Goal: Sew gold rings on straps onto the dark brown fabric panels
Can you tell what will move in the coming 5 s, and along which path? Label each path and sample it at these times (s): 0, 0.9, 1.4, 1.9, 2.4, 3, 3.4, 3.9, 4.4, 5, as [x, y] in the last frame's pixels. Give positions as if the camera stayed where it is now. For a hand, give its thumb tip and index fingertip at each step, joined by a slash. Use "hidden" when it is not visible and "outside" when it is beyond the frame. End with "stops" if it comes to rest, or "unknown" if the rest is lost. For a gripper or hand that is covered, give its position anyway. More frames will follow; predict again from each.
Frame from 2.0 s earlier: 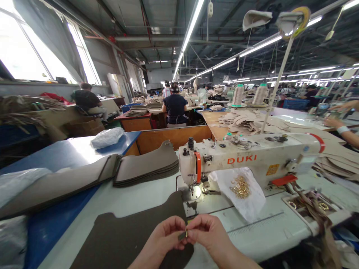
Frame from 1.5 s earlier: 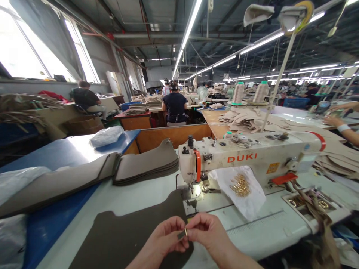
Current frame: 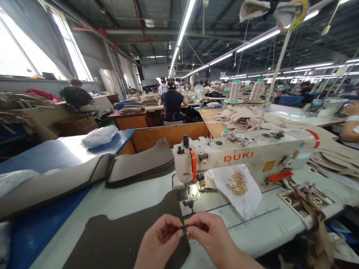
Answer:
dark brown fabric panel: [128, 239] [139, 239] [138, 243] [139, 245] [139, 243] [141, 239] [142, 237] stops
gold ring: [186, 222] [179, 209] hidden hidden hidden hidden hidden hidden hidden hidden
short dark brown strap: [184, 228] [183, 210] [185, 208] [186, 209] [186, 209] hidden hidden hidden hidden hidden
left hand: [182, 233]/[179, 230] [179, 220]/[180, 207] [182, 208]/[186, 213] [182, 207]/[185, 213] [183, 206]/[185, 211] stops
right hand: [187, 232]/[186, 232] [187, 212]/[186, 214] [187, 208]/[186, 213] [192, 211]/[191, 215] [191, 211]/[191, 215] [206, 252]/[199, 245] [188, 237]/[189, 231] [187, 235]/[185, 233] stops

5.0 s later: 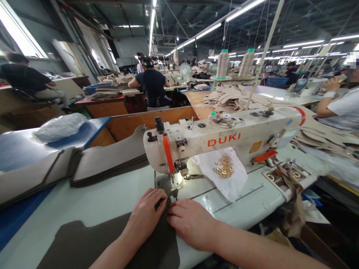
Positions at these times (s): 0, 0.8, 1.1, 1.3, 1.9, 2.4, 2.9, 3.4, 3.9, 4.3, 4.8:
dark brown fabric panel: [112, 242] [112, 244] [112, 244] [112, 245] [110, 246] [110, 246] [112, 243] [113, 243] [110, 247] [109, 246] [124, 222]
left hand: [165, 198]/[167, 203] [166, 199]/[167, 203] [166, 200]/[168, 203] [165, 199]/[168, 203] [160, 202]/[165, 201] [166, 200]/[169, 206] [165, 200]/[169, 205] [165, 201]/[170, 204] [164, 203]/[170, 204] [162, 203]/[170, 205] [170, 184]/[174, 187]
right hand: [170, 229]/[170, 226] [172, 220]/[169, 216] [171, 215]/[170, 212] [171, 214]/[170, 212] [169, 216]/[168, 213] [171, 216]/[168, 212] [171, 225]/[169, 221] [171, 226]/[169, 221] [171, 214]/[169, 212] [171, 215]/[169, 213] [176, 195]/[177, 196]

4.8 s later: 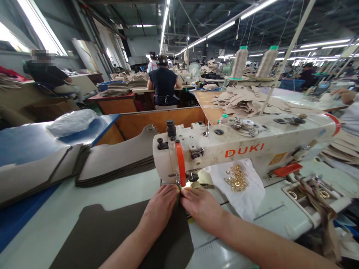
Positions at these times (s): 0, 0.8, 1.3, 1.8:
left hand: [178, 193]/[182, 196] [178, 190]/[181, 190] [177, 190]/[181, 189] [171, 197]/[180, 191]

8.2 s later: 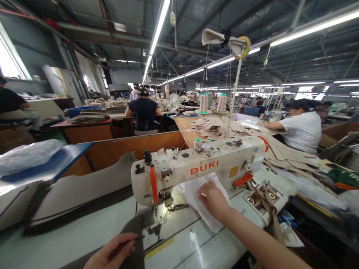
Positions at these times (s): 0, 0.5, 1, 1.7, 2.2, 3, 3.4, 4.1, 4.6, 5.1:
dark brown fabric panel: hidden hidden [101, 263] outside stops
gold ring: hidden hidden [206, 196] [147, 263] outside outside outside outside [143, 268] [143, 265]
short dark brown strap: hidden hidden hidden [144, 263] outside outside outside outside outside outside

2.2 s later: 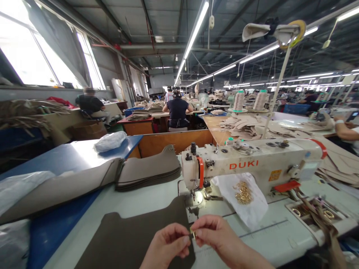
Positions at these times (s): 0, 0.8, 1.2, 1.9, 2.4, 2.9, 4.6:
dark brown fabric panel: [137, 241] [137, 241] [137, 241] [137, 241] [137, 241] [137, 241] [145, 246]
gold ring: [194, 235] [187, 239] [189, 236] [188, 242] [192, 230] [192, 227] hidden
short dark brown strap: [190, 236] [190, 238] [184, 239] [187, 246] [190, 235] [190, 234] [191, 213]
left hand: [191, 238]/[187, 240] [189, 240]/[181, 241] [188, 235]/[186, 234] [183, 250]/[182, 249] [189, 238]/[183, 240] [185, 239]/[184, 238] [189, 211]/[192, 216]
right hand: [194, 235]/[192, 231] [189, 238]/[188, 237] [188, 236]/[190, 235] [193, 252]/[192, 252] [196, 238]/[195, 242] [193, 238]/[192, 236] [191, 209]/[191, 215]

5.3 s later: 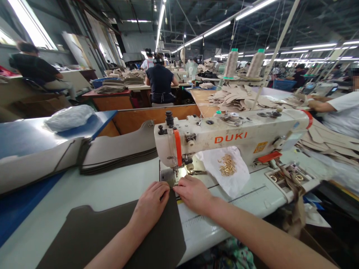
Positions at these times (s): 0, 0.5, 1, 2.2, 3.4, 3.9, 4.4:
dark brown fabric panel: [114, 233] [115, 232] [116, 228] [118, 226] stops
right hand: [178, 193]/[178, 195] [183, 200]/[180, 199] [175, 214]/[178, 210] [174, 211]/[172, 206] [173, 211]/[172, 205] stops

